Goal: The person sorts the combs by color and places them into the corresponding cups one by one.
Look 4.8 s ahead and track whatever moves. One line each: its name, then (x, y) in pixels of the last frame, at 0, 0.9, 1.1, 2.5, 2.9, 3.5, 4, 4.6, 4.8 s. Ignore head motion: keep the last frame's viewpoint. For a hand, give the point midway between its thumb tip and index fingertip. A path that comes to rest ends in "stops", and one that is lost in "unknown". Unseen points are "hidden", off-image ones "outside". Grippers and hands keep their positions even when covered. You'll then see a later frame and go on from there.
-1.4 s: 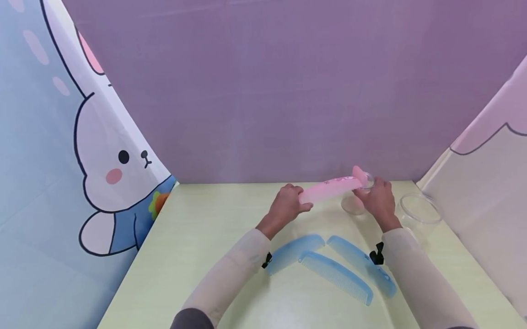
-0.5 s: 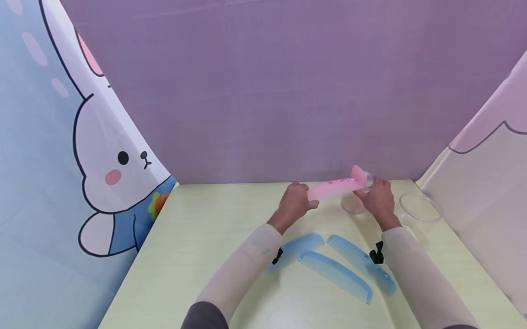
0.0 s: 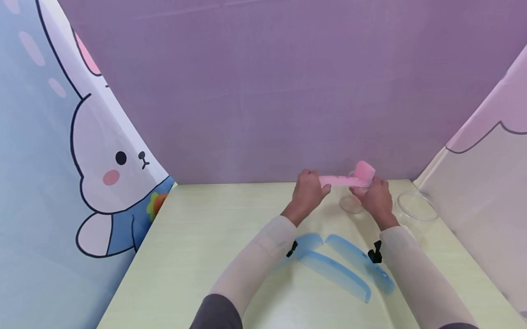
pink comb: (341, 182) (354, 176) (351, 191) stops
plain blue comb: (300, 245) (300, 245) (300, 245) (300, 245) (270, 254) (268, 257) (269, 260) (272, 257) (285, 239)
left hand: (323, 182) (350, 170) (352, 171) (267, 245) (266, 263) (265, 270) (263, 269) (263, 265) (267, 255)
right hand: (360, 185) (361, 183) (362, 183) (423, 196) (425, 212) (425, 218) (425, 219) (425, 218) (422, 209)

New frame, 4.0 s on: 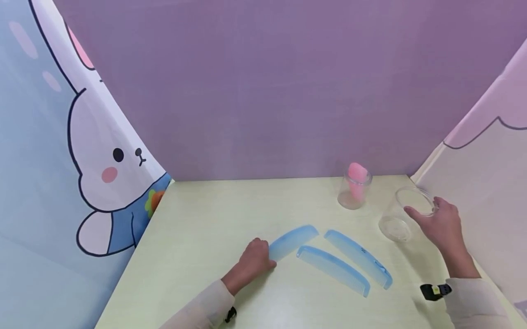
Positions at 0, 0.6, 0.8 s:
plain blue comb: (290, 241) (291, 240) (298, 227)
left hand: (268, 260) (268, 256) (271, 246)

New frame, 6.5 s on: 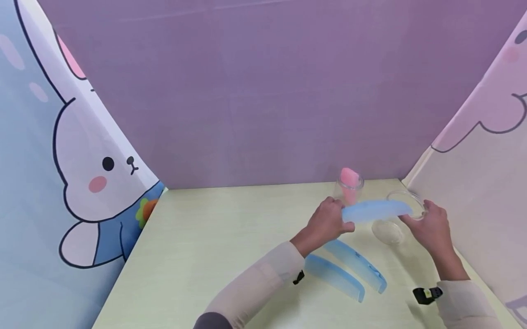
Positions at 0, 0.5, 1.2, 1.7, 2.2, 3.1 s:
plain blue comb: (375, 211) (389, 204) (397, 219) stops
left hand: (346, 220) (369, 202) (355, 219) (331, 233) (305, 253) (295, 274)

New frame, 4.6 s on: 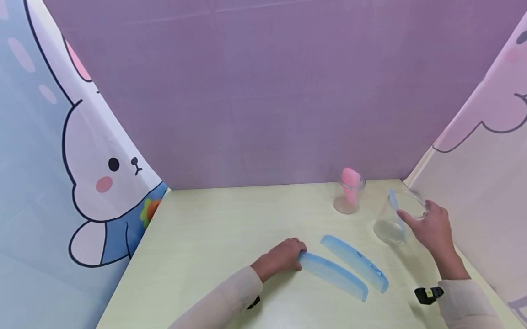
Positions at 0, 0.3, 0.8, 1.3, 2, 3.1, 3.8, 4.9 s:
plain blue comb: (334, 273) (334, 273) (336, 272) (337, 274) (337, 274) (343, 266) (348, 248) (364, 241)
left hand: (301, 262) (301, 263) (302, 265) (303, 269) (306, 268) (310, 262) (315, 247) (328, 241)

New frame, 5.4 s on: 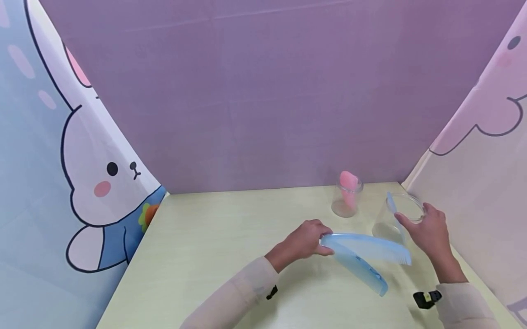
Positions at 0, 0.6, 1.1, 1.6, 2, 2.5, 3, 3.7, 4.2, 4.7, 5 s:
plain blue comb: (367, 246) (376, 242) (382, 238) (378, 225) (380, 217) (383, 207) (390, 198) (395, 213) stops
left hand: (332, 245) (340, 243) (344, 240) (344, 233) (346, 225) (353, 211) (371, 188) (359, 203) (343, 223) (332, 244) (328, 251)

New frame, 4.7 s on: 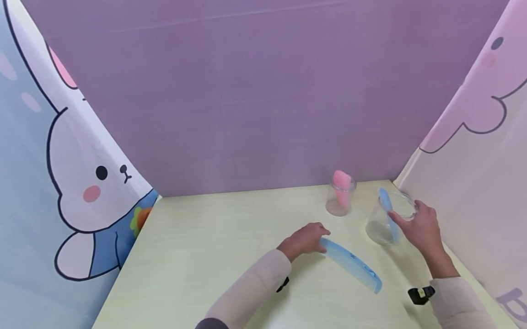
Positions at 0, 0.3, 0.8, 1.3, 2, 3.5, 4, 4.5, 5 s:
blue comb with printed pattern: (350, 261) (350, 262) (352, 263) (352, 262) (352, 258) (351, 227) (360, 214) (365, 203) (369, 193)
left hand: (327, 244) (323, 250) (325, 249) (324, 250) (321, 249) (321, 223) (328, 212) (333, 204) (336, 195)

